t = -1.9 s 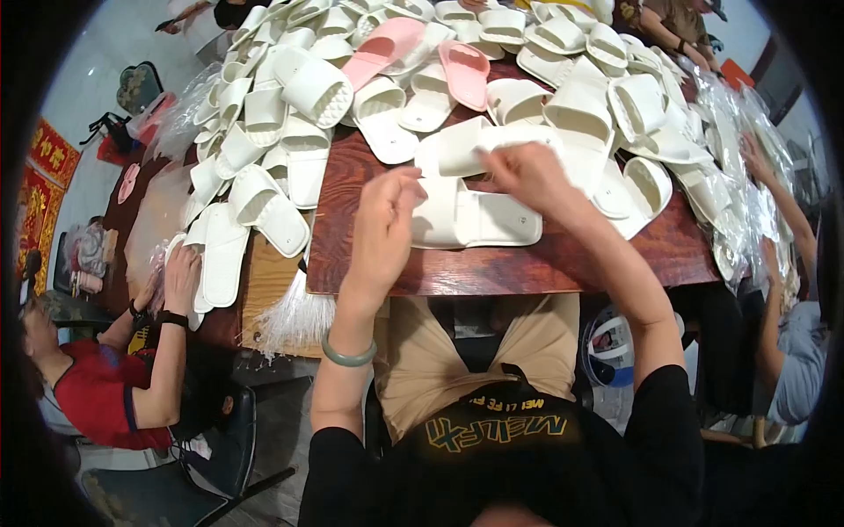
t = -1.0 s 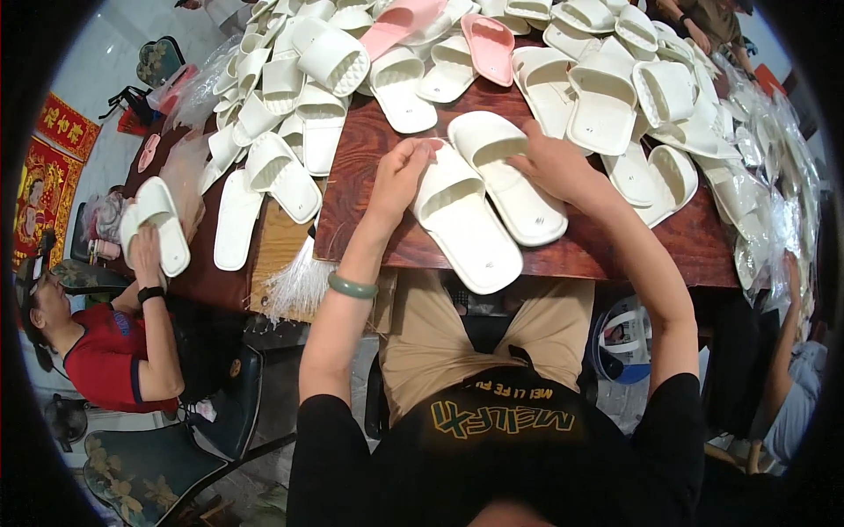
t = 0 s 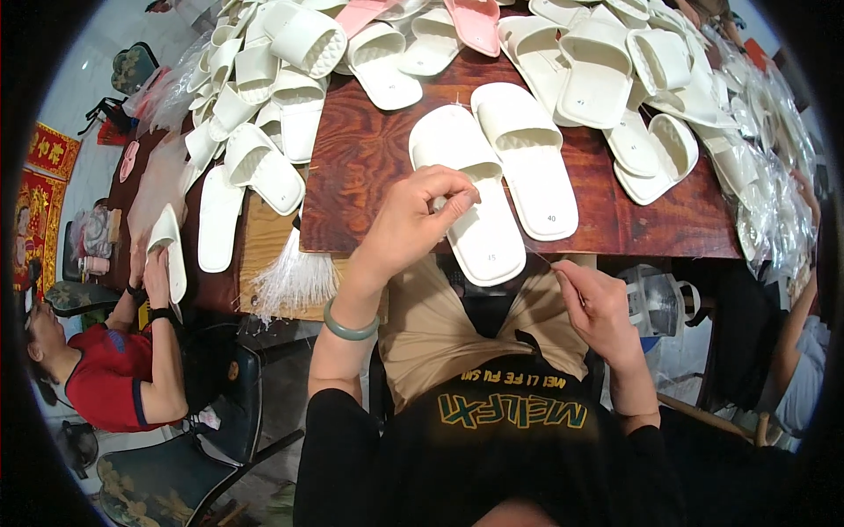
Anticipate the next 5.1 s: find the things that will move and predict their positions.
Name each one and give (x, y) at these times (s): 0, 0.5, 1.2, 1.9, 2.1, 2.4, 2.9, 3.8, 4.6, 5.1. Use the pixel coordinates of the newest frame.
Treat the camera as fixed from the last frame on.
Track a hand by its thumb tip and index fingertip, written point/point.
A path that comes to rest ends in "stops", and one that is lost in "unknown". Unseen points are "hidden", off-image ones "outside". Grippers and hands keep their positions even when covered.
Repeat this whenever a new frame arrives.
white slipper, size 40: (471, 198) (471, 198) (465, 192) (470, 184) (463, 183) (459, 181) (469, 194) stops
thin plastic loop fastener: (534, 253) (551, 262) hidden hidden hidden hidden hidden (485, 79) (502, 87) (509, 77)
left hand: (471, 194)/(473, 193) (431, 92)/(426, 104) (402, 86)/(404, 116) (437, 117)/(418, 144) (434, 122)/(424, 131) (426, 114)/(421, 123) (487, 85)/(487, 93) (485, 80)/(491, 89) (505, 81)/(503, 89) (537, 94)/(536, 96)
right hand: (566, 276)/(562, 267) (571, 259)/(573, 256) (483, 229)/(497, 243) (464, 181)/(471, 182) (457, 183)/(464, 183) (458, 183)/(463, 184) (556, 259)/(555, 233) (533, 209)/(521, 185) (530, 159)/(518, 146) (525, 158)/(514, 146)

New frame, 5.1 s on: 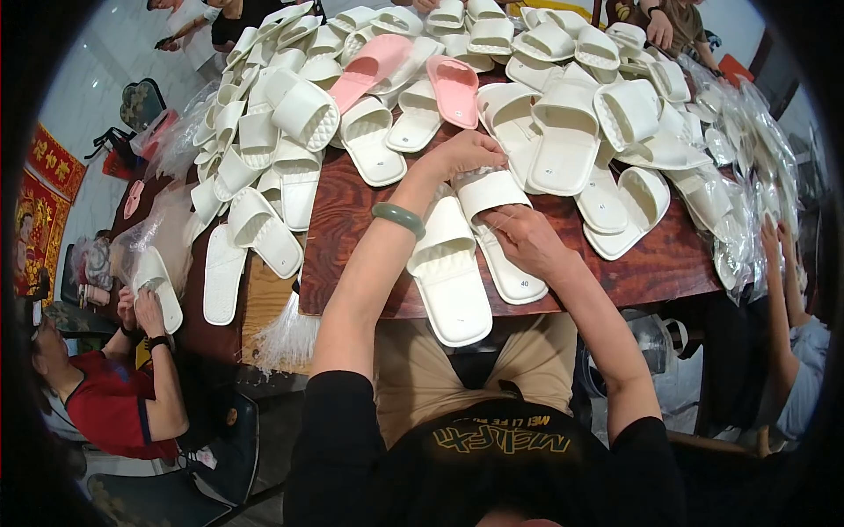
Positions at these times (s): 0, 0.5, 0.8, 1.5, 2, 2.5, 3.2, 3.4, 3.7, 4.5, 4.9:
thin plastic loop fastener: (481, 151) (487, 141) (449, 155) (458, 161) (458, 147) (462, 156) (458, 149) (457, 156) stops
left hand: (508, 163)/(508, 164) (494, 145)/(497, 146) (443, 146)/(452, 151) (453, 155)/(459, 158) (432, 142)/(446, 145) (451, 154)/(457, 153) (439, 148)/(449, 146) (441, 153)/(450, 151) (448, 157)/(457, 155) stops
right hand: (496, 227)/(486, 217) (498, 228)/(487, 215) (531, 237)/(519, 226) (463, 165)/(460, 160) (478, 148)/(470, 144) (466, 160)/(467, 161) (465, 155)/(464, 154) (464, 162)/(463, 161) (465, 163)/(465, 162) stops

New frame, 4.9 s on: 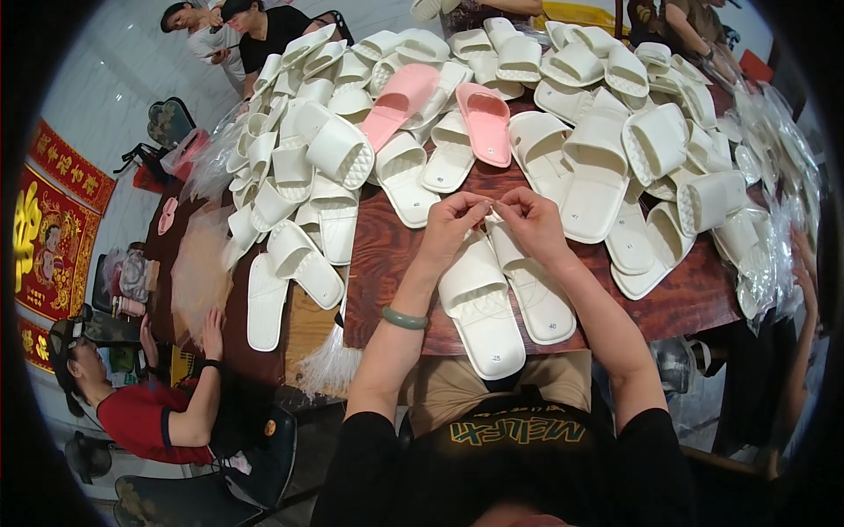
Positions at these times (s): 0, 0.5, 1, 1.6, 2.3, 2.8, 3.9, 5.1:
white slipper, size 40: (480, 304) (480, 304) (480, 304) (480, 304) (480, 304) (480, 304) (480, 304) (440, 320)
white slipper, size 40: (533, 279) (533, 279) (533, 279) (533, 279) (533, 279) (533, 279) (533, 279) (484, 273)
thin plastic loop fastener: (493, 202) (493, 201) (497, 203) (500, 199) (492, 201) (488, 203) (468, 195) hidden
left hand: (484, 205)/(491, 201) (485, 206)/(490, 201) (489, 206)/(494, 201) (494, 205)/(498, 200) (484, 207)/(489, 199) (477, 207)/(482, 199) (448, 189)/(453, 189) (455, 303)/(466, 275)
right hand: (495, 208)/(499, 210) (497, 206)/(498, 208) (503, 205)/(503, 203) (506, 202)/(509, 201) (500, 202)/(501, 202) (496, 207)/(499, 207) (488, 199)/(487, 199) (477, 241)/(472, 209)

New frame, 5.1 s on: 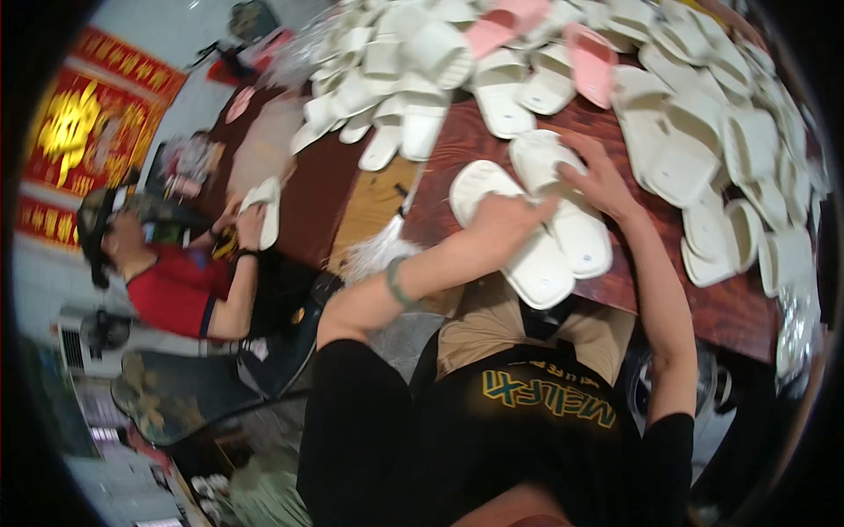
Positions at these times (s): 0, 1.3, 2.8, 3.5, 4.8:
white slipper, size 40: (508, 235) (333, 180) stops
white slipper, size 40: (563, 202) (370, 161) stops
white slipper, size 41: (642, 121) (642, 124) (564, 207) (586, 208) (559, 195)
white slipper, size 41: (688, 148) (703, 141) (634, 228) (643, 213) (643, 213)
left hand: (527, 222)/(546, 197) (520, 113)/(531, 130) (540, 197)/(527, 168) (559, 188)/(593, 201) (537, 98)/(533, 116)
right hand: (563, 170)/(565, 139) (658, 124)/(656, 98) (649, 196)/(642, 156) (604, 316)/(598, 308) (590, 248)/(596, 251)

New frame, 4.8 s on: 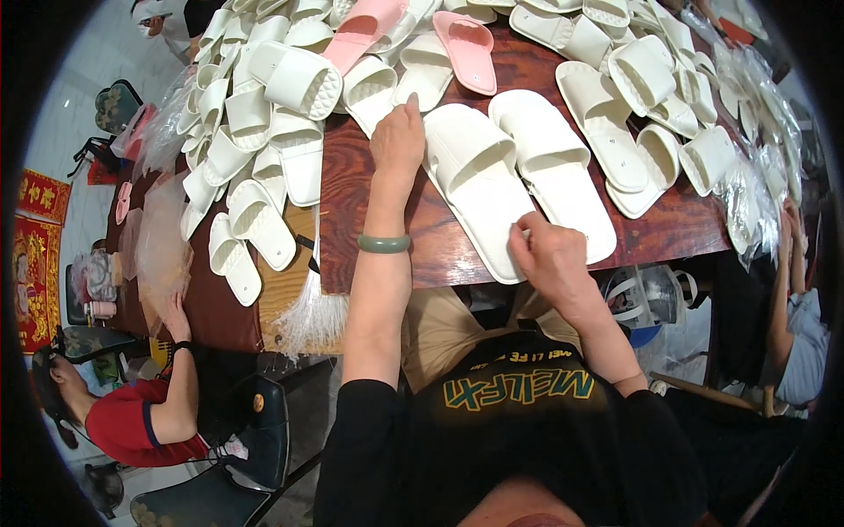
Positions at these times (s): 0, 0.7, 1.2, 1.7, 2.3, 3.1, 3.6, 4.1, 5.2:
white slipper, size 41: (477, 192) (479, 189) (479, 189) (480, 188) (480, 190) (489, 189) (491, 191) (497, 203) (497, 203)
left hand: (414, 97)/(412, 118) (423, 121)/(410, 148) (421, 127)/(416, 121) (430, 122)/(422, 121) (435, 127)/(419, 123) (436, 122)/(429, 124) (429, 115)/(420, 117) (438, 101)/(439, 104) (519, 100)/(515, 103)
right hand: (519, 228)/(527, 229) (476, 186)/(483, 188) (480, 192)/(486, 191) (481, 193)/(487, 193) (481, 199)/(488, 197) (482, 194)/(491, 197) (511, 212)/(510, 208) (542, 263)/(543, 244) (570, 207)/(563, 195)

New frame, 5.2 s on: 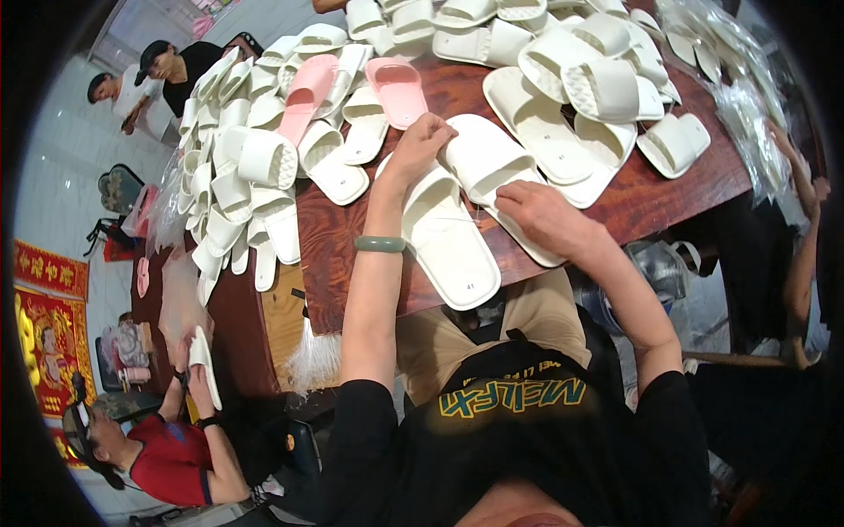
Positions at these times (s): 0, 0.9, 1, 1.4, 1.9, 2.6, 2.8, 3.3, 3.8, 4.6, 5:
thin plastic loop fastener: (468, 211) (440, 160) (437, 155) (425, 134) (430, 132) (415, 135) (417, 136) (419, 134) (421, 138) (426, 137) (426, 143)
left hand: (451, 127)/(450, 131) (451, 118)/(449, 120) (440, 114)/(439, 115) (412, 133)/(412, 133) (408, 132)/(409, 128) (395, 140)/(401, 136) (399, 141)/(403, 136) (403, 141)/(405, 135) (404, 139)/(410, 134) stops
right hand: (515, 216)/(505, 207) (522, 180)/(505, 172) (518, 162)/(506, 154) (440, 140)/(431, 133) (451, 132)/(445, 126) (434, 140)/(433, 134) (434, 141)/(433, 134) (436, 139)/(435, 134) (438, 141)/(436, 137) stops

